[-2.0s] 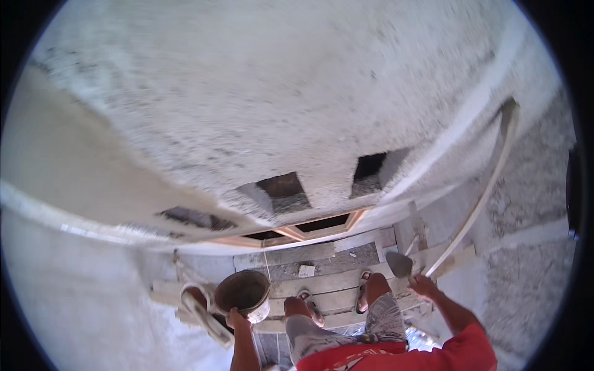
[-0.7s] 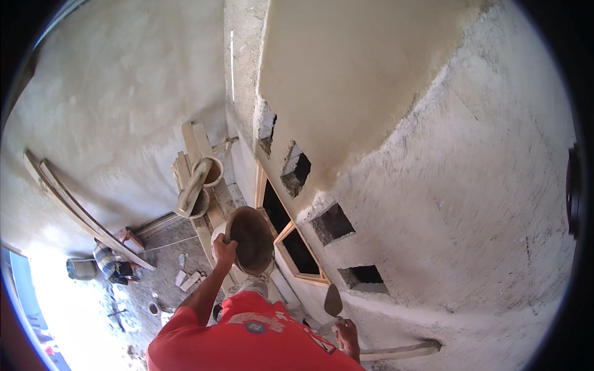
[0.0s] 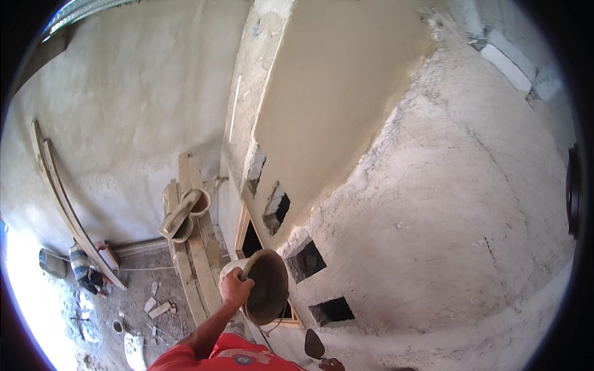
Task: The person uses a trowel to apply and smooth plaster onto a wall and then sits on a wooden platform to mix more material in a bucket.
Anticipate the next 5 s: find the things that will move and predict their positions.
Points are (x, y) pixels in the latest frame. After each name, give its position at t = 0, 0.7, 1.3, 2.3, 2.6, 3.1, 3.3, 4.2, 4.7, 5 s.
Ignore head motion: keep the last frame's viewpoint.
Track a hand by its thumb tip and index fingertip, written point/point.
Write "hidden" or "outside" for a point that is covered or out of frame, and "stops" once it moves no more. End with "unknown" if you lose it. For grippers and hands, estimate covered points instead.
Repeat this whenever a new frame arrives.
mortar-stained white bucket: (259, 287) (294, 291) (300, 292) (293, 282) (271, 278) (212, 280) (206, 284) (275, 282) stops
metal trowel with wooden handle: (316, 350) (327, 302) (309, 309) (305, 296) (294, 291) (272, 285) (335, 245) (290, 297) (283, 290) (291, 286)
left hand: (250, 281)/(242, 281) (281, 281)/(273, 277) (293, 284)/(289, 279) (273, 276)/(268, 276) (249, 272)/(246, 272) (189, 282)/(186, 284) (185, 285)/(182, 287) (264, 279)/(258, 271) (255, 276)/(251, 274) (255, 272)/(250, 271)
right hand: (321, 359)/(323, 357) (345, 320)/(349, 311) (312, 316)/(314, 308) (316, 312)/(322, 302) (310, 306)/(315, 299) (308, 299)/(306, 288) (353, 260)/(355, 255) (299, 306)/(295, 295) (297, 309)/(300, 296) (305, 304)/(309, 293)

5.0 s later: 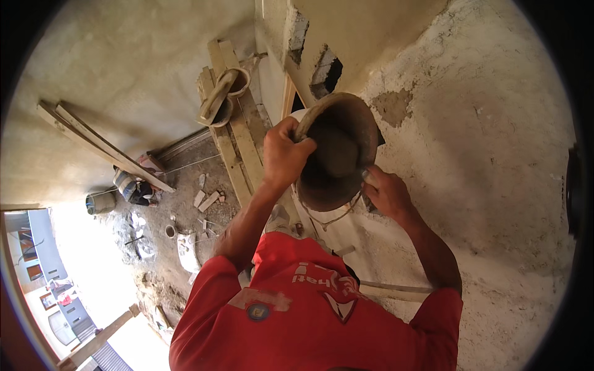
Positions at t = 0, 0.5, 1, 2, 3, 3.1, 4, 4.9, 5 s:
mortar-stained white bucket: (334, 151) (278, 147) (288, 160) (350, 156) (291, 141) (289, 140) (333, 150) (357, 151) (357, 155)
metal trowel with wooden handle: (349, 161) (336, 165) (451, 128) (349, 182) (345, 162) (356, 159) (359, 154) (375, 160) (376, 167)
left hand: (308, 141)/(300, 140) (247, 145)/(241, 149) (263, 153)/(258, 155) (335, 153)/(329, 146) (260, 136)/(254, 138) (255, 138)/(250, 140) (299, 144)/(294, 140) (339, 149)/(330, 140) (345, 156)/(339, 143)
right hand: (364, 186)/(369, 171) (395, 196)/(389, 169) (464, 151)/(466, 137) (352, 196)/(352, 179) (408, 199)/(402, 159) (422, 198)/(411, 155) (383, 184)/(380, 165) (387, 174)/(385, 164) (383, 181)/(382, 170)

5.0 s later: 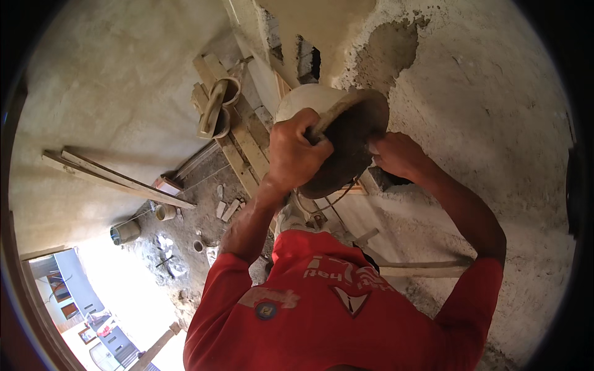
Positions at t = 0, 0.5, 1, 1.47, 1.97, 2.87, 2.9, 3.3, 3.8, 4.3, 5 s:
mortar-stained white bucket: (335, 138) (336, 134) (329, 129) (266, 143) (261, 169) (316, 127) (316, 126) (315, 141) (330, 146) (336, 137) (349, 140)
metal trowel with wooden handle: (369, 146) (340, 153) (344, 142) (322, 165) (457, 107) (319, 146) (319, 146) (346, 129) (348, 133) (375, 127) (359, 168)
left hand: (323, 141)/(314, 130) (306, 135)/(302, 134) (298, 130)/(294, 128) (244, 154)/(240, 154) (237, 177)/(234, 181) (290, 151)/(280, 151) (291, 150)/(281, 149) (274, 143)/(264, 142) (296, 143)/(291, 140) (318, 142)/(310, 136) (333, 144)/(323, 135)
right hand: (379, 158)/(376, 147) (356, 176)/(357, 158) (367, 166)/(368, 148) (365, 188)/(363, 167) (464, 135)/(472, 119) (311, 161)/(317, 151) (311, 161)/(317, 150) (365, 151)/(357, 136) (367, 158)/(360, 139) (385, 142)/(385, 132) (355, 178)/(357, 163)

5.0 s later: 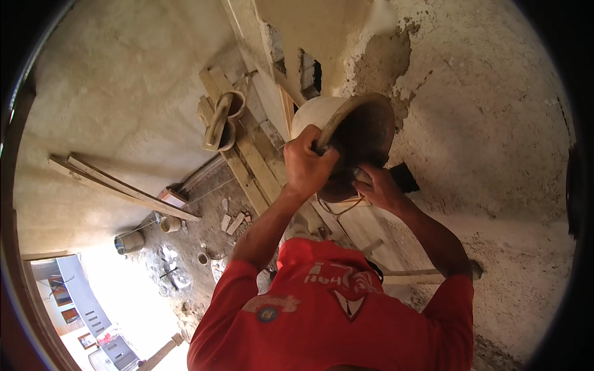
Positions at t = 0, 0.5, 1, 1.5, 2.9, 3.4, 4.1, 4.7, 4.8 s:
mortar-stained white bucket: (345, 144) (339, 126) (276, 135) (275, 158) (303, 134) (316, 147) stops
metal trowel with wooden handle: (357, 173) (357, 145) (327, 160) (467, 94) (334, 133) (329, 144) (337, 150) (342, 157) (331, 143)
left hand: (330, 149)/(321, 140) (311, 131)/(305, 130) (252, 147)/(249, 147) (248, 167)/(245, 169) (259, 140)/(250, 140) (282, 141)/(273, 139) (291, 141)/(283, 140) (287, 145)/(281, 144) (292, 145)/(285, 142)
right hand: (354, 183)/(356, 168) (376, 171)/(379, 154) (375, 192)/(374, 165) (477, 123)/(481, 107) (360, 152)/(347, 133) (364, 170)/(352, 151) (358, 161)/(345, 148) (362, 166)/(351, 156) (354, 159)/(343, 146)

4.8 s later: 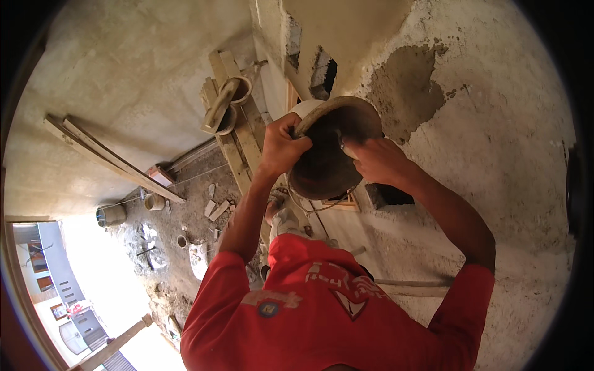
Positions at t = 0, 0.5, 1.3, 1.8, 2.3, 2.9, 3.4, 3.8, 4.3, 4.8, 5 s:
mortar-stained white bucket: (333, 147) (337, 146) (341, 146) (339, 143) (346, 135) (356, 144) (345, 123) (315, 117) (300, 137) (322, 132) (327, 127)
metal trowel with wooden handle: (343, 145) (355, 157) (355, 162) (367, 133) (373, 136) (350, 176) (353, 150) (361, 135) (518, 110) (344, 178) (335, 165)
left hand: (306, 139)/(299, 136) (306, 137)/(299, 135) (312, 142)/(305, 139) (323, 151)/(310, 148) (333, 155)/(328, 150) (341, 152)/(335, 146) (308, 125)/(299, 128) (279, 123)/(272, 122) (267, 144)/(263, 141) (287, 144)/(277, 147) (295, 145)/(285, 148)
right hand: (363, 164)/(353, 149) (371, 171)/(365, 159) (367, 177)/(363, 161) (372, 158)/(370, 148) (376, 154)/(378, 154) (347, 189)/(348, 180) (368, 179)/(368, 162) (400, 185)/(404, 158) (512, 133)/(519, 124) (366, 200)/(362, 197) (344, 175)/(335, 175)

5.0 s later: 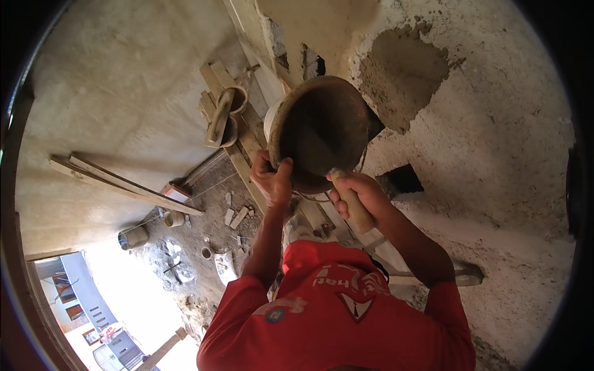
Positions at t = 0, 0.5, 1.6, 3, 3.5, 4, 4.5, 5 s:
mortar-stained white bucket: (316, 134) (321, 120) (328, 141) (329, 123) (326, 116) (332, 117) (327, 142) (312, 114)
metal trowel with wooden handle: (329, 173) (323, 140) (338, 142) (352, 156) (363, 140) (363, 121) (342, 158) (321, 168)
left hand: (287, 158)/(277, 163) (283, 141)/(274, 141) (294, 141)/(284, 139) (313, 141)/(301, 139) (314, 140)/(301, 142) (312, 143)/(301, 144) (290, 151)/(276, 152) (260, 134)/(255, 149)
right hand: (340, 182)/(332, 182) (334, 163)/(326, 148) (360, 158)/(348, 143) (365, 173)/(360, 159) (373, 167)/(374, 150) (374, 138)/(373, 128) (353, 167)/(359, 172) (336, 166)/(315, 180)

